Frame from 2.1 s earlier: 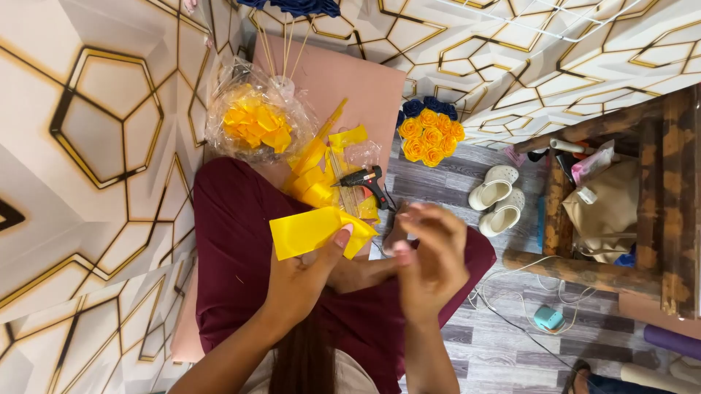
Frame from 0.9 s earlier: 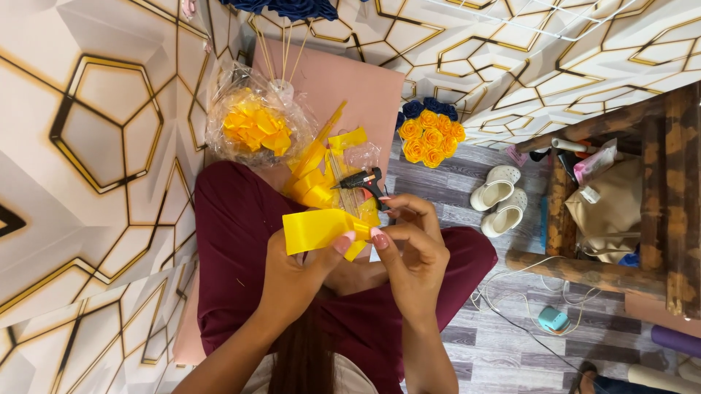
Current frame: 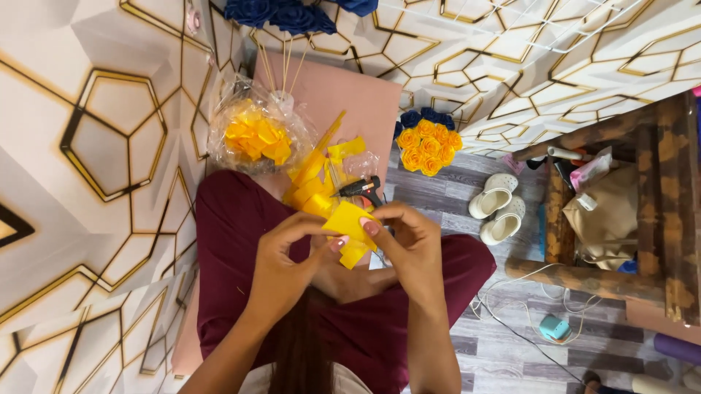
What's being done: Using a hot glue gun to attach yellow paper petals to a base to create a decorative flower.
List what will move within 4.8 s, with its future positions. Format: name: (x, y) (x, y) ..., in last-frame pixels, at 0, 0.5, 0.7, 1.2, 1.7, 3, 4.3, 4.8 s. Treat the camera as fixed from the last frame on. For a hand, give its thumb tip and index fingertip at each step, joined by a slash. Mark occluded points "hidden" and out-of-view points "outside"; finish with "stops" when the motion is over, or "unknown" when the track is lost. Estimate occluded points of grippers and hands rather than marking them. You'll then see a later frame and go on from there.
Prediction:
yellow ribbon petal piece: (350, 221) (355, 214) (355, 212) (358, 215) (346, 231) (346, 258) (326, 269) (320, 263)
left hand: (342, 241)/(337, 236) (331, 224)/(324, 220) (306, 210)/(318, 235) (326, 220)/(319, 226) (332, 221)/(340, 216) (330, 233)/(351, 226) (327, 223)/(342, 223) (325, 219)/(334, 224)
right hand: (365, 226)/(367, 220) (369, 216)/(370, 215) (369, 217)/(369, 214) (371, 220)/(372, 218) (356, 237)/(359, 233) (359, 246)/(354, 245) (341, 266)/(335, 256) (337, 262)/(333, 255)

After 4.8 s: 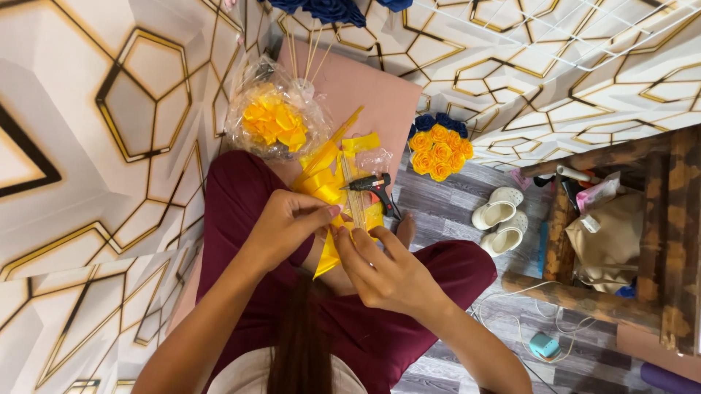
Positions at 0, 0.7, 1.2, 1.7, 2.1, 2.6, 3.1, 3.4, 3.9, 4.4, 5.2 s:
yellow ribbon petal piece: (329, 252) (315, 253) (320, 220) (356, 220) (453, 203) (388, 192) (331, 176) (319, 169) (316, 170) (321, 172) (322, 175)
black hot glue gun: (373, 185) (373, 185) (373, 185) (373, 185) (373, 185) (373, 185) (372, 185) (371, 187) (382, 183) (400, 182) (392, 188)
left hand: (337, 210)/(344, 216) (320, 209)/(329, 215) (310, 187)/(322, 191) (307, 195)/(301, 185) (241, 178)/(255, 190) (343, 198)/(351, 197) (330, 184)/(328, 178) (315, 173)/(315, 173) (313, 176)/(312, 174) (318, 175)/(316, 171) (320, 186)/(319, 181)
right hand: (346, 251)/(343, 244) (332, 251)/(321, 236) (354, 242)/(365, 229) (369, 219)/(369, 217) (462, 213)/(459, 213) (401, 193)/(398, 193) (384, 174)/(392, 176) (366, 205)/(389, 193) (374, 196)/(392, 191) (390, 195)/(408, 187) (389, 200)/(414, 195)

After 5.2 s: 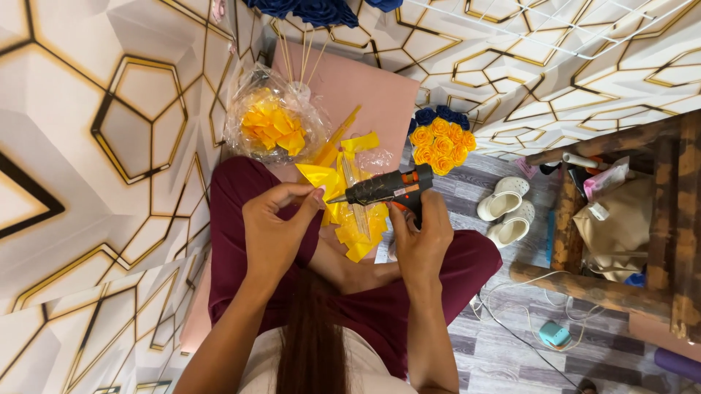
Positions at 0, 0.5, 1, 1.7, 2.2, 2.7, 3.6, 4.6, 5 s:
yellow ribbon petal piece: (322, 181) (324, 182) (323, 182) (325, 184) (329, 186) (326, 184) (353, 200) (380, 200) (374, 200)
black hot glue gun: (392, 189) (394, 192) (392, 194) (389, 204) (389, 210) (398, 179) (409, 204) stops
left hand: (320, 193)/(319, 187) (321, 195)/(322, 189) (319, 197)/(321, 191) (318, 196)/(319, 192) (318, 196)/(317, 194) (319, 190)/(321, 189) (347, 208)/(350, 206) (374, 238)/(376, 214) (371, 236)/(372, 213)
right hand: (390, 201)/(415, 196) (393, 203)/(418, 195) (394, 205)/(418, 197) (394, 207)/(415, 201) (393, 205)/(413, 202) (391, 188)/(417, 179) (366, 240)/(367, 237) (384, 235)/(392, 229) (376, 229)/(414, 196)

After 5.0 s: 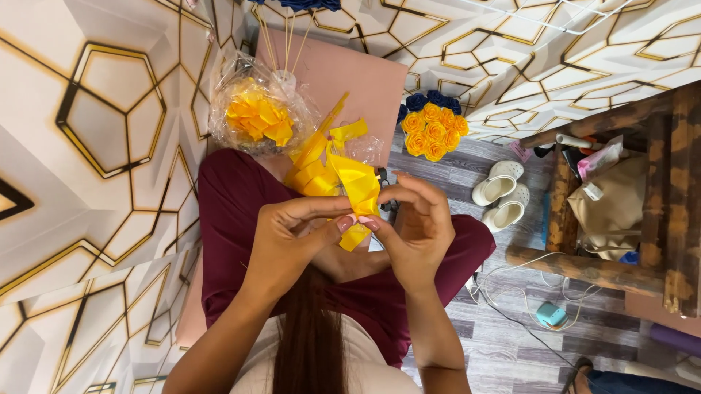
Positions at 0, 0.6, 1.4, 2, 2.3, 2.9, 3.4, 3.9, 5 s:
yellow ribbon petal piece: (359, 186) (361, 189) (357, 191) (359, 198) (363, 204) (344, 186) (320, 173) (321, 174) (329, 186)
black hot glue gun: (383, 178) (383, 178) (383, 178) (383, 178) (383, 178) (383, 178) (370, 180) (397, 162) (385, 170)
left hand: (357, 221)/(358, 199) (350, 220)/(355, 200) (355, 212)/(356, 205) (355, 220)/(353, 212) (357, 230)/(360, 220) (338, 191)/(339, 182) (312, 177)/(311, 168) (313, 181)/(310, 164) (321, 190)/(321, 175)
right hand: (364, 215)/(401, 180) (361, 218)/(403, 175) (363, 215)/(391, 175) (387, 207)/(386, 181) (371, 192)/(370, 188) (384, 163)/(383, 156) (367, 193)/(386, 187) (390, 177)/(398, 182) (388, 181)/(411, 171)

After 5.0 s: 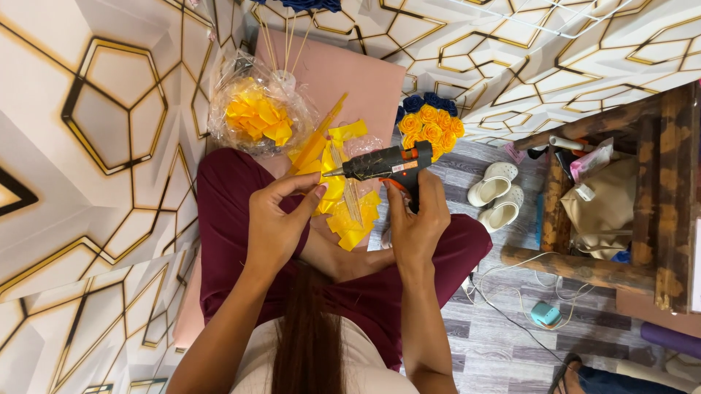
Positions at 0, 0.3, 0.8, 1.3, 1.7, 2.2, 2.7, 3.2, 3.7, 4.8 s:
yellow ribbon petal piece: (331, 184) (333, 187) (334, 189) (325, 185) (325, 184) (352, 195) (359, 202) (359, 210) (359, 217) (361, 233)
black hot glue gun: (390, 165) (396, 171) (395, 181) (407, 159) (364, 178) stops
left hand: (323, 188)/(323, 173) (326, 192)/(327, 177) (327, 193)/(327, 179) (317, 187)/(316, 172) (318, 190)/(312, 173) (344, 200)/(341, 175) (348, 202)/(356, 188) (348, 208)/(359, 194) (349, 208)/(361, 197) (349, 218)/(359, 212)
right hand: (389, 179)/(411, 169) (394, 185)/(421, 179) (395, 188)/(423, 184) (399, 171)/(425, 164) (362, 191)/(380, 182) (366, 199)/(371, 166) (367, 205)/(375, 178) (361, 203)/(362, 184) (358, 206)/(359, 190) (368, 211)/(364, 209)

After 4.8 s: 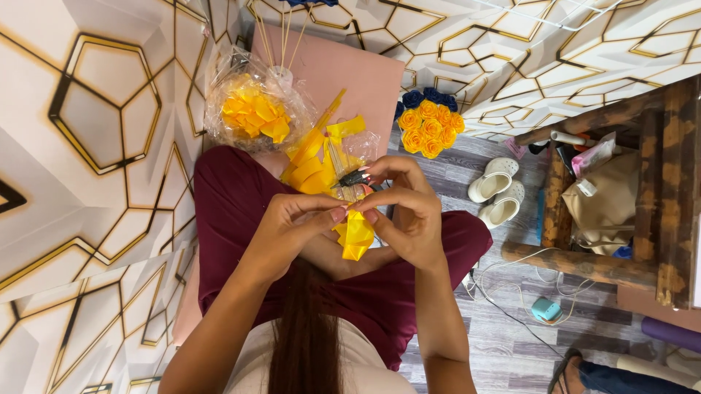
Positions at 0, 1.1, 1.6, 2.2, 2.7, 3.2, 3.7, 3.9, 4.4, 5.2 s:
yellow ribbon petal piece: (357, 231) (352, 225) (354, 226) (356, 226) (353, 230) (353, 222) (354, 220) (346, 213) (237, 112) hidden
left hand: (345, 215)/(356, 209) (341, 216)/(353, 202) (350, 218)/(352, 209) (354, 223)/(352, 210) (351, 221)/(352, 215) (349, 217)/(349, 207) (346, 219)/(348, 209) (337, 209)/(337, 198) (234, 116)/(239, 114) (232, 147)/(243, 167)
right hand: (365, 209)/(360, 206) (355, 204)/(359, 194) (359, 206)/(363, 200) (362, 205)/(368, 199) (365, 215)/(370, 208) (369, 205)/(368, 199) (359, 197)/(362, 191) (348, 197)/(350, 188) (382, 223)/(378, 218) (360, 125)/(370, 124)

